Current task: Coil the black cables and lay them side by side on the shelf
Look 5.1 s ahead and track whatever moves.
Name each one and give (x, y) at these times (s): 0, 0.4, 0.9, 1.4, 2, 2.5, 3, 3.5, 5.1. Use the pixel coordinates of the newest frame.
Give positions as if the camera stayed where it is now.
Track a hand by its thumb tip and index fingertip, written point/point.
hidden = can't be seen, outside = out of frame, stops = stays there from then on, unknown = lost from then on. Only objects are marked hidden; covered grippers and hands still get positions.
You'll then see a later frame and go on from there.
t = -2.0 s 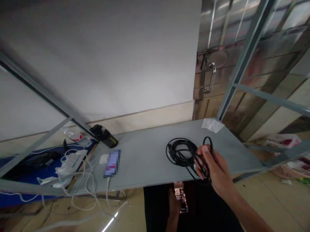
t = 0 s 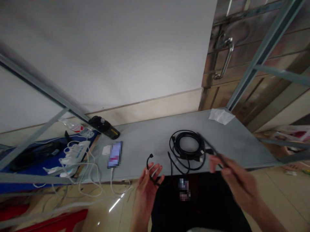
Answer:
black cable: (178, 168) (157, 175) (149, 165) (151, 151) stops
black cable: hidden hidden hidden hidden hidden hidden (190, 141) (204, 146) (189, 170)
left hand: (147, 171)/(151, 165) (141, 179)/(148, 174) (140, 162)/(144, 162) (149, 155)/(137, 151) (162, 162)/(160, 156) (159, 162)/(161, 156) (158, 161)/(159, 155) (159, 163)/(155, 156) (128, 183)/(130, 176)

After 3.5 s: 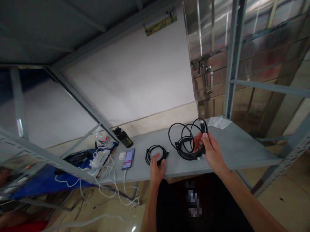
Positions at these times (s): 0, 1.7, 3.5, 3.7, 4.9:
black cable: (156, 155) (161, 150) stops
black cable: (188, 135) (186, 162) hidden (175, 175) (158, 157)
left hand: (162, 159)/(160, 155) (138, 174)/(140, 169) unknown
right hand: (204, 134)/(198, 136) (215, 154)/(203, 153) unknown

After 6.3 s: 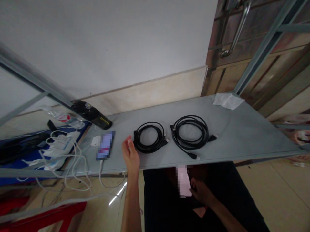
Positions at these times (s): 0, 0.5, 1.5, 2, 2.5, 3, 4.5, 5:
black cable: (189, 135) (189, 135) (189, 135) (189, 135) (189, 135) (184, 127) (143, 172) (176, 164)
left hand: (130, 140)/(131, 137) (130, 140)/(131, 137) (131, 141)/(131, 138) (163, 148)/(161, 138) (202, 161)/(194, 143) (201, 140)/(196, 139) (92, 209)/(112, 176) (30, 193)/(56, 179)
right hand: (192, 189)/(192, 187) (190, 184)/(189, 183) (191, 188)/(190, 184) (192, 188)/(190, 184) (191, 188)/(190, 184) (189, 183)/(189, 182) (252, 184)/(239, 197) unknown

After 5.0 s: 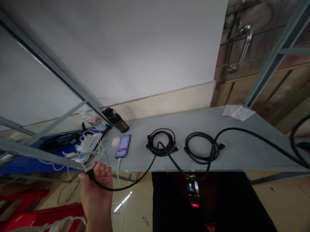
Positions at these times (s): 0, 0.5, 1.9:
black cable: (186, 168) (185, 157) (158, 141)
left hand: (79, 171)/(95, 164) (139, 165)/(146, 159) (145, 134)/(149, 135)

